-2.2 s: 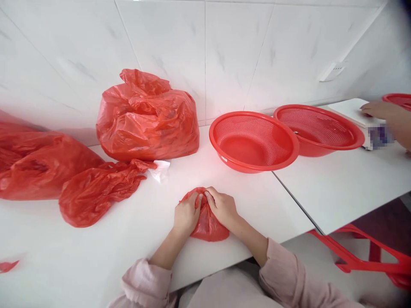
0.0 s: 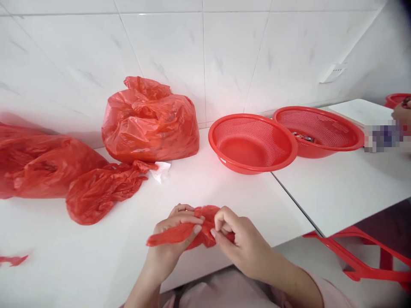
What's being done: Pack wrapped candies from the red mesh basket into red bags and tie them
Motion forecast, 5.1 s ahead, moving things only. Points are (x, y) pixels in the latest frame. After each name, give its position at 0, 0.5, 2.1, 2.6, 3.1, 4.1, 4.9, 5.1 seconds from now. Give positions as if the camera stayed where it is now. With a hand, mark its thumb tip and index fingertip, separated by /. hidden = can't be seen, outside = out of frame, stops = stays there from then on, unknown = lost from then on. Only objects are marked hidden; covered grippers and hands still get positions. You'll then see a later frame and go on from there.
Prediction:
small red plastic bag: (205, 226) (201, 239) hidden hidden hidden hidden hidden hidden
red plastic bag: (101, 192) (101, 192) (101, 192) (101, 192) (101, 192) (198, 199) (226, 203) (222, 201)
crumpled red plastic bag: hidden hidden hidden hidden hidden (104, 172) (106, 167) (122, 185)
left hand: (200, 225)/(203, 223) (194, 224)/(195, 215) unknown
right hand: (219, 231)/(224, 233) (205, 222)/(198, 219) (195, 233)/(197, 239) (200, 228)/(203, 235) (196, 233)/(199, 240) (211, 194)/(210, 194) (235, 191)/(233, 187) (229, 193)/(228, 185)

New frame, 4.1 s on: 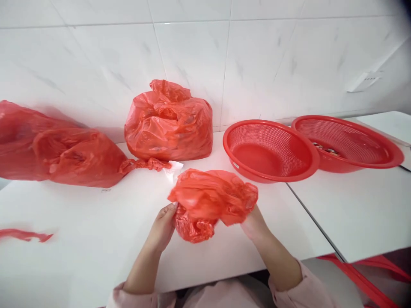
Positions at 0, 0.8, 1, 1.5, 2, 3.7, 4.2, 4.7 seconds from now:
red plastic bag: (211, 202) (240, 210) (236, 207) (219, 216) (209, 207) (209, 226) (253, 230) (238, 232)
crumpled red plastic bag: (128, 166) (128, 161) (141, 179) (140, 184) stops
red mesh basket: (270, 151) (270, 151) (270, 151) (270, 151) (270, 151) (270, 151) (305, 149) (333, 141)
red mesh basket: (347, 143) (347, 143) (347, 143) (347, 143) (347, 143) (374, 141) (323, 161) (261, 184)
left hand: (184, 203)/(189, 208) (121, 170)/(125, 174) (145, 188)/(131, 180) (203, 211)/(212, 200) (194, 211)/(185, 191) (224, 158)/(219, 150) (265, 156)/(264, 154) unknown
right hand: (226, 199)/(224, 198) (251, 199)/(249, 195) (245, 200)/(244, 192) (236, 207)/(232, 191) (247, 190)/(246, 187) (388, 167)/(405, 171) unknown

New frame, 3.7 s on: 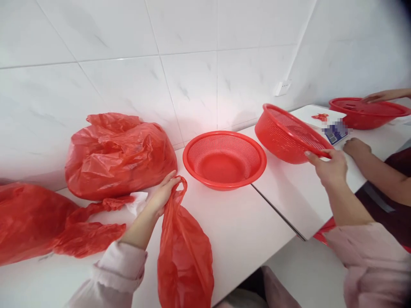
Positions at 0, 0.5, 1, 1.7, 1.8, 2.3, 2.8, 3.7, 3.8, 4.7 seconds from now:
red plastic bag: (185, 255) (228, 242) (211, 253) (171, 279) (171, 279) (184, 262) (191, 253) (208, 262) (207, 262) (205, 257)
red mesh basket: (225, 160) (243, 154) (257, 144) stops
red mesh basket: (292, 135) (260, 161) (214, 198) (215, 171) stops
dark red wrapped candy: hidden hidden (236, 223) (221, 196) (221, 196) (221, 196) (221, 196) (196, 219) (179, 248) (179, 248)
left hand: (182, 179)/(179, 171) (220, 167)/(220, 164) unknown

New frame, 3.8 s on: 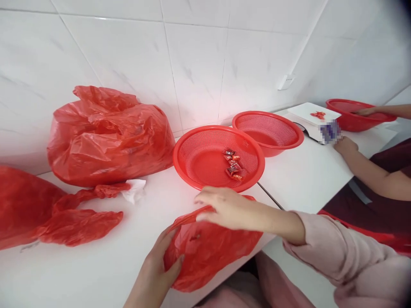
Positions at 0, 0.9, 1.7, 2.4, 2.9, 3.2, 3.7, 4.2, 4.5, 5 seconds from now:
red and black wrapped candy: hidden (204, 198) (196, 252) stops
red and gold wrapped candy: hidden hidden (227, 174) (198, 238) stops
red candy packet with white label: hidden (232, 170) (234, 170) (234, 170) (224, 167) (216, 190) (197, 223) stops
red and gold wrapped candy: hidden hidden hidden hidden hidden (231, 159) (232, 159) (233, 158) (226, 185) (211, 248)
left hand: (179, 252)/(183, 225) (174, 250)/(176, 222) (174, 253)/(175, 224) stops
right hand: (199, 211)/(197, 202) (216, 207)/(203, 206) (231, 180)/(229, 178) (227, 168)/(222, 164) (227, 173)/(225, 173) (218, 190)/(219, 194) (221, 164)/(213, 161) (232, 163)/(230, 159) unknown

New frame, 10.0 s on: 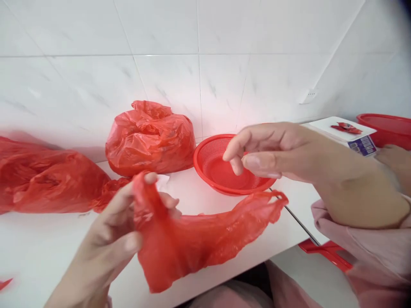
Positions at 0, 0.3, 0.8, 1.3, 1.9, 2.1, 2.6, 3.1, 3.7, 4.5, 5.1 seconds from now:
red plastic bag: hidden (199, 249) (193, 237) (191, 245) (186, 229) (188, 225) (196, 247) (196, 244) (201, 243) (205, 245) (207, 245)
right hand: (237, 165)/(222, 168) (253, 250)/(229, 229) (235, 217)/(236, 201) (159, 211)/(160, 206) (200, 198)/(204, 198) (203, 196)/(197, 194) (193, 216)/(186, 211) (230, 213)/(242, 223) (210, 229)/(207, 217) (215, 227)/(211, 223) (243, 204)/(250, 220)

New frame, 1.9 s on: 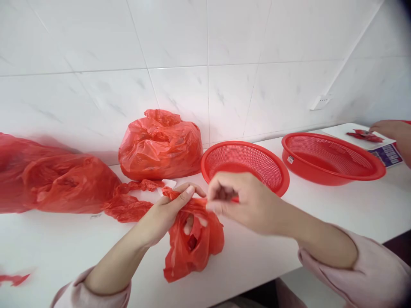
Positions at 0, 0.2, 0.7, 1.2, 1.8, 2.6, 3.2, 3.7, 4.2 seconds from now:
red plastic bag: (194, 240) (196, 235) (203, 259) (202, 254) (207, 254) (211, 256) (213, 256) (210, 265) (210, 264)
left hand: (197, 189)/(207, 202) (203, 218)/(206, 228) (185, 225)/(194, 232) (162, 247)/(172, 236) (187, 227)/(191, 235) (202, 237)/(204, 246) (172, 244)/(170, 263) (170, 241)/(187, 254) (194, 231)/(189, 259)
right hand: (208, 209)/(212, 209) (212, 207)/(205, 204) (200, 226)/(193, 220) (237, 223)/(250, 235) (217, 239)/(213, 226) (222, 237)/(217, 233) (251, 215)/(259, 232) (225, 220)/(228, 234) (200, 217)/(200, 212)

